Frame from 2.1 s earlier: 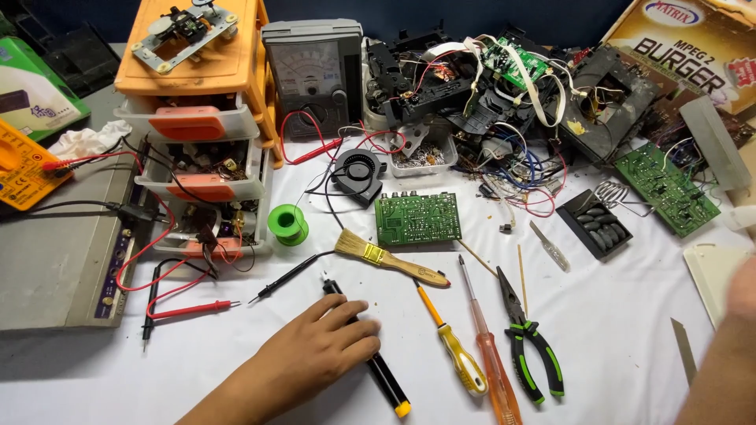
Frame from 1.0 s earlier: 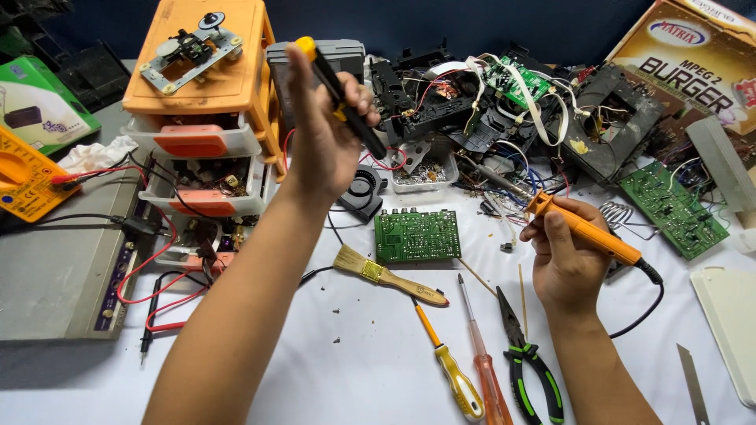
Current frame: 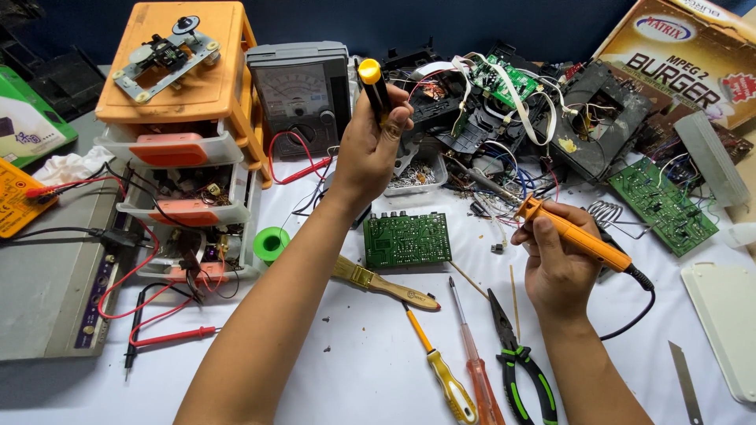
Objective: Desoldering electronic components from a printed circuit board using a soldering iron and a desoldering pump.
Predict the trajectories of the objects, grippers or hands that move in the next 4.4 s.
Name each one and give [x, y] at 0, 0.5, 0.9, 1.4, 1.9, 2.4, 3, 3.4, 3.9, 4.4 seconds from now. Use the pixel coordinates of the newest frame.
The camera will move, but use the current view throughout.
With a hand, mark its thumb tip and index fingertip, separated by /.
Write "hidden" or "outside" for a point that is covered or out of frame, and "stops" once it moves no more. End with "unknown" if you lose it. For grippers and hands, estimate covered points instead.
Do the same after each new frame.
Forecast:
black and yellow desoldering pump: [380, 104] [387, 117] [388, 117] [390, 106] [385, 123] [379, 113] [293, 198] [304, 222] [309, 228] [306, 223]
orange soldering iron: [553, 222] [551, 222] [553, 223] [549, 224] [547, 224] [540, 226] [526, 231] [522, 234] [510, 243] [530, 230]
left hand: [403, 111]/[406, 98] [360, 90]/[397, 124] [381, 97]/[403, 108] [421, 119]/[420, 90] [368, 108]/[397, 127] [386, 121]/[394, 104] [307, 209]/[305, 171] [314, 236]/[319, 211] [317, 245]/[322, 216] [315, 238]/[315, 204]
right hand: [545, 218]/[546, 205] [540, 220]/[546, 209] [540, 220]/[546, 209] [536, 222]/[542, 211] [535, 223]/[540, 211] [533, 224]/[533, 212] [517, 229]/[515, 217] [513, 232]/[510, 220] [502, 239]/[498, 229] [522, 225]/[521, 218]

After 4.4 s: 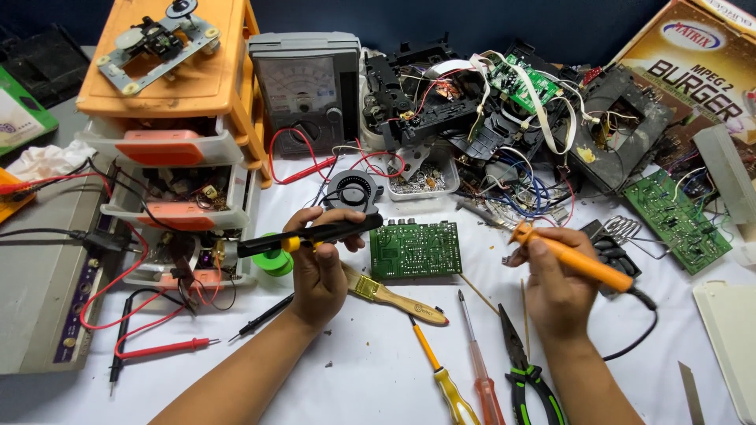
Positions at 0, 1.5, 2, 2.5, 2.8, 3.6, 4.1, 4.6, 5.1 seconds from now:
black and yellow desoldering pump: [312, 235] [373, 214] [386, 209] [387, 214] [393, 218] [397, 221] stops
orange soldering iron: [548, 247] [573, 267] [562, 271] [558, 272] [551, 273] [547, 272] [549, 271] [547, 272] [544, 276]
left hand: [323, 252]/[322, 214] [402, 236]/[395, 197] [400, 217]/[402, 194] [400, 223]/[401, 204] [408, 226]/[407, 208] [415, 231]/[413, 212] stops
right hand: [540, 241]/[539, 232] [566, 260]/[559, 252] [555, 263]/[545, 254] [550, 267]/[541, 257] [545, 268]/[536, 259] [538, 267]/[531, 257] [539, 267]/[533, 258] [541, 268]/[534, 261] [537, 272]/[531, 266]

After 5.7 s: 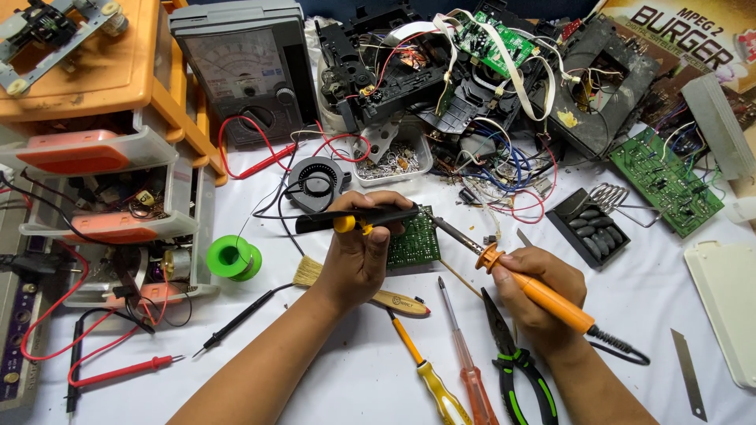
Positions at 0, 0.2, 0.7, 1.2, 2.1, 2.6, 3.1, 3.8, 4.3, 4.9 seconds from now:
black and yellow desoldering pump: [358, 218] [359, 218] [360, 218] [363, 219] [310, 89] [332, 100] [309, 86] [245, 101] [200, 155] [174, 384]
orange soldering iron: [517, 277] [517, 278] [517, 279] [518, 277] [534, 271] [536, 271] [536, 269] [534, 272] [621, 266] outside
left hand: [380, 231]/[373, 210] [382, 232]/[374, 210] [383, 232]/[376, 209] [385, 234]/[379, 209] [277, 82]/[331, 91] [286, 64]/[342, 113] [278, 67]/[317, 86] [258, 83]/[263, 79] [215, 159]/[204, 137] [196, 384]/[199, 357]
right hand: [500, 270]/[504, 265] [500, 271]/[503, 266] [500, 272]/[503, 265] [502, 270]/[506, 265] [518, 262]/[520, 255] [518, 261]/[520, 254] [520, 260]/[523, 253] [519, 261]/[521, 254] [616, 254]/[621, 252] outside

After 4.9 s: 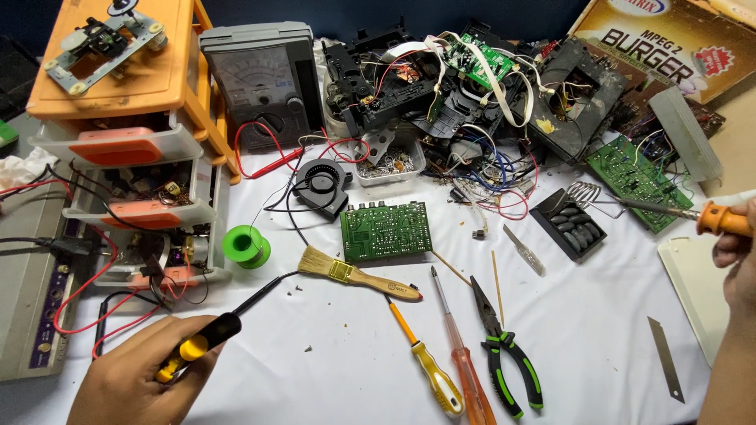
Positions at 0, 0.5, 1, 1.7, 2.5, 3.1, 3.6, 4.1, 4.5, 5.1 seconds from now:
black and yellow desoldering pump: [195, 348] [232, 347] [248, 318] [200, 360] [196, 389] [197, 394] [203, 391] [206, 398] [215, 395] [214, 398]
orange soldering iron: [726, 221] [669, 218] [649, 218] stops
left hand: [214, 349]/[217, 325] [239, 356]/[252, 319] [255, 331]/[272, 290] [207, 367]/[228, 319] [213, 390]/[225, 349] [208, 399]/[225, 353] [214, 399]/[234, 350] [218, 404]/[237, 353] [221, 401]/[246, 355] [227, 398]/[248, 358]
right hand: [750, 207]/[734, 214] [675, 202]/[673, 209] [596, 269]/[602, 264] [352, 251]/[359, 259] [303, 289]/[304, 291] [314, 347]/[318, 353] [319, 371]/[325, 378] [328, 366]/[329, 371] [327, 363]/[332, 368] [392, 159]/[383, 156]

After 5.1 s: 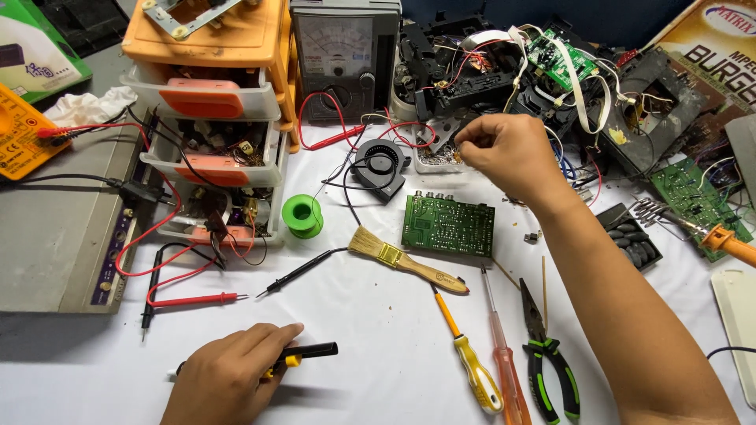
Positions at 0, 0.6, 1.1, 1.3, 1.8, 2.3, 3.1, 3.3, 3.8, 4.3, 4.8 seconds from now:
black and yellow desoldering pump: [260, 359] [269, 349] [288, 356] [287, 357] [289, 347] [286, 341] [285, 341] [284, 344] [285, 334] [259, 299] [272, 299]
wooden paintbrush: [403, 261] [403, 261] [405, 262] [465, 252] [481, 355] [415, 352] stops
small green circuit board with jacks: [449, 226] [449, 226] [449, 226] [449, 226] [449, 226] [449, 226] [449, 226] [449, 226] [426, 208] [431, 209] [430, 214]
black multimeter probe: [295, 273] [295, 273] [295, 273] [295, 273] [295, 273] [295, 273] [295, 273] [295, 273] [295, 273] [300, 254] hidden
left hand: [271, 361]/[296, 325] [280, 353]/[312, 321] [309, 363]/[331, 332] [305, 364]/[329, 334] [305, 359]/[332, 325] [300, 349]/[327, 322] [300, 346]/[325, 324] [298, 347]/[324, 326] [313, 333]/[328, 312] [289, 307]/[305, 271] [296, 309]/[313, 270]
right hand: [464, 148]/[454, 144] [462, 210]/[459, 191] [426, 276]/[442, 282] [478, 289]/[479, 278] [490, 392]/[489, 360] [442, 339]/[449, 321] [504, 234]/[508, 214] [462, 255]/[470, 182] [426, 238]/[421, 177] [433, 239]/[426, 181] [408, 176]/[400, 157]

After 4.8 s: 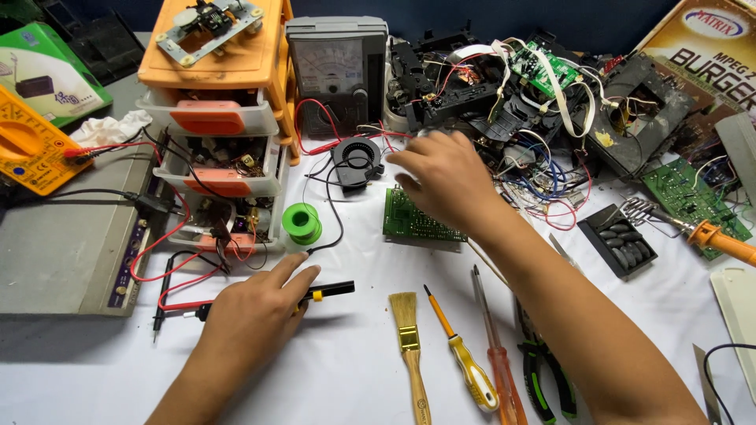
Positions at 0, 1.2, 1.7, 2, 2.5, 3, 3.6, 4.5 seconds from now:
black and yellow desoldering pump: [274, 300] [269, 303] [270, 304] [269, 309] [268, 305] [268, 305] [267, 304] [229, 294]
black blower fan: [357, 163] [365, 23] outside outside outside stops
left hand: [297, 310]/[312, 272] [280, 297]/[294, 268] [283, 292]/[294, 267] [280, 295]/[293, 272] [281, 298]/[296, 269] [275, 301]/[296, 270] [279, 310]/[297, 270] [256, 310]/[255, 270]
right hand: [400, 181]/[391, 164] [427, 26]/[418, 26] unknown

